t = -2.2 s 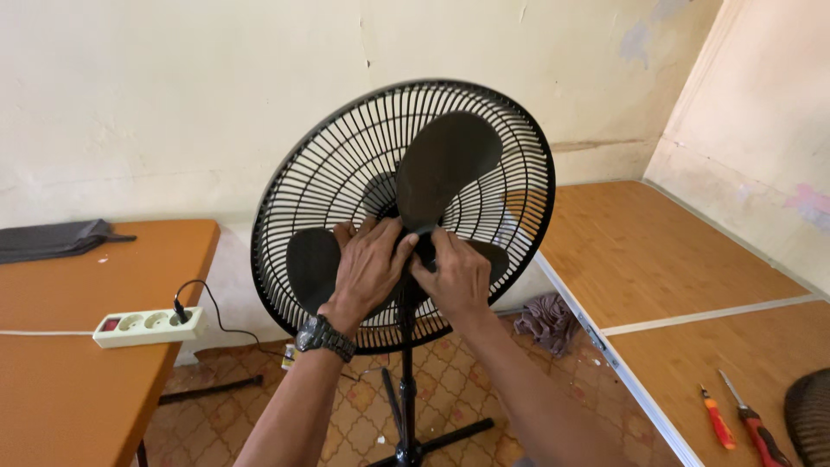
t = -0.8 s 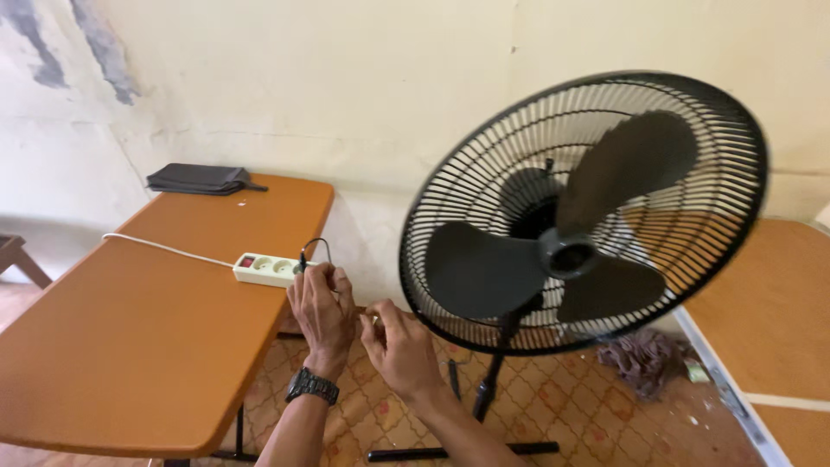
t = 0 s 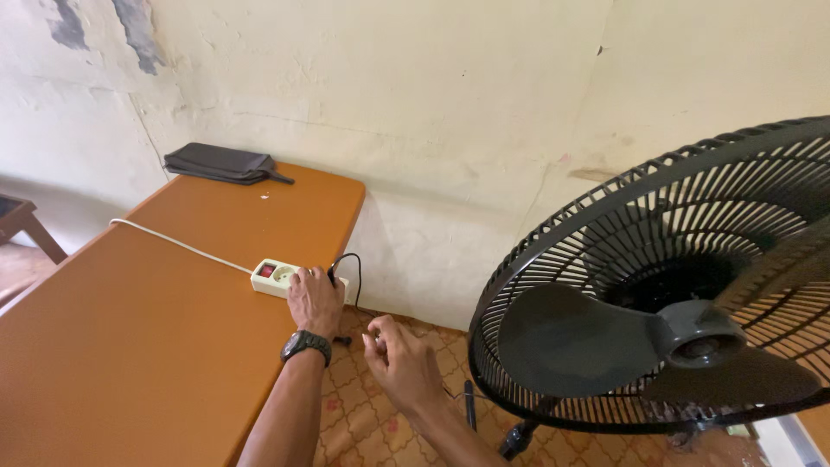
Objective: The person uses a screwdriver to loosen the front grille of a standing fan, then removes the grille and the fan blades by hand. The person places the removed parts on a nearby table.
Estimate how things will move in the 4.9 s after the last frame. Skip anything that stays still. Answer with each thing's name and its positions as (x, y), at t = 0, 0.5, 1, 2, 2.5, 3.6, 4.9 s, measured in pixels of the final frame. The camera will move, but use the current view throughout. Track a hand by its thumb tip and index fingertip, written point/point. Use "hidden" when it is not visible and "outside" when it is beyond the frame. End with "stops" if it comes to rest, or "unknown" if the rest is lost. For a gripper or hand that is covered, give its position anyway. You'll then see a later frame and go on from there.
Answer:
black power plug with cord: (332, 276) (325, 267) (381, 273) (482, 411) hidden outside outside
black three-blade fan propeller: (700, 339) (700, 339) (700, 339) (700, 339) (700, 339) (722, 333) (728, 336)
small metal nut: (373, 336) (371, 336) (398, 340) (523, 429) (566, 445) hidden hidden
left hand: (337, 279)/(319, 278) (334, 270)/(321, 276) (386, 277)/(376, 276) (478, 404)/(471, 399) (557, 453)/(546, 447) (759, 352)/(728, 318) (764, 348)/(742, 310)
right hand: (366, 336)/(374, 330) (366, 338)/(374, 327) (391, 350)/(400, 336) (517, 437)/(526, 433) (559, 447)/(568, 464) (755, 376)/(801, 373) (765, 385)/(816, 369)

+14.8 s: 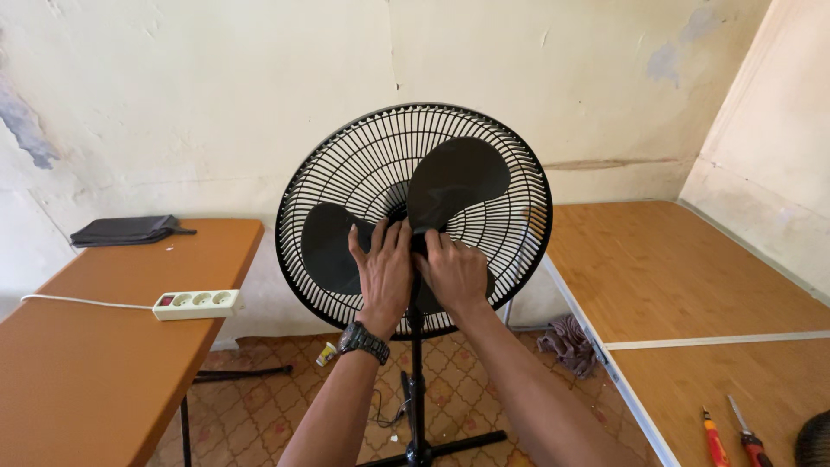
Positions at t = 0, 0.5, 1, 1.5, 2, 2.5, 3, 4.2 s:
black three-blade fan propeller: (421, 240) (423, 243) (424, 238) (424, 240) (423, 239) (420, 240) (418, 239) (331, 256)
black standing fan with rear grille: (414, 221) (412, 223) (413, 221) (414, 221) (410, 221) (407, 219) (399, 217) (306, 234)
left hand: (400, 255)/(402, 218) (402, 254)/(404, 221) (402, 254)/(407, 221) (401, 254)/(406, 220) (399, 253)/(404, 221) (401, 253)/(402, 220) (400, 251)/(399, 219) (312, 269)/(306, 237)
right hand: (417, 257)/(433, 243) (428, 256)/(429, 242) (426, 258)/(432, 246) (423, 258)/(434, 247) (421, 258)/(433, 249) (417, 257)/(428, 241) (415, 257)/(425, 247) (332, 269)/(335, 255)

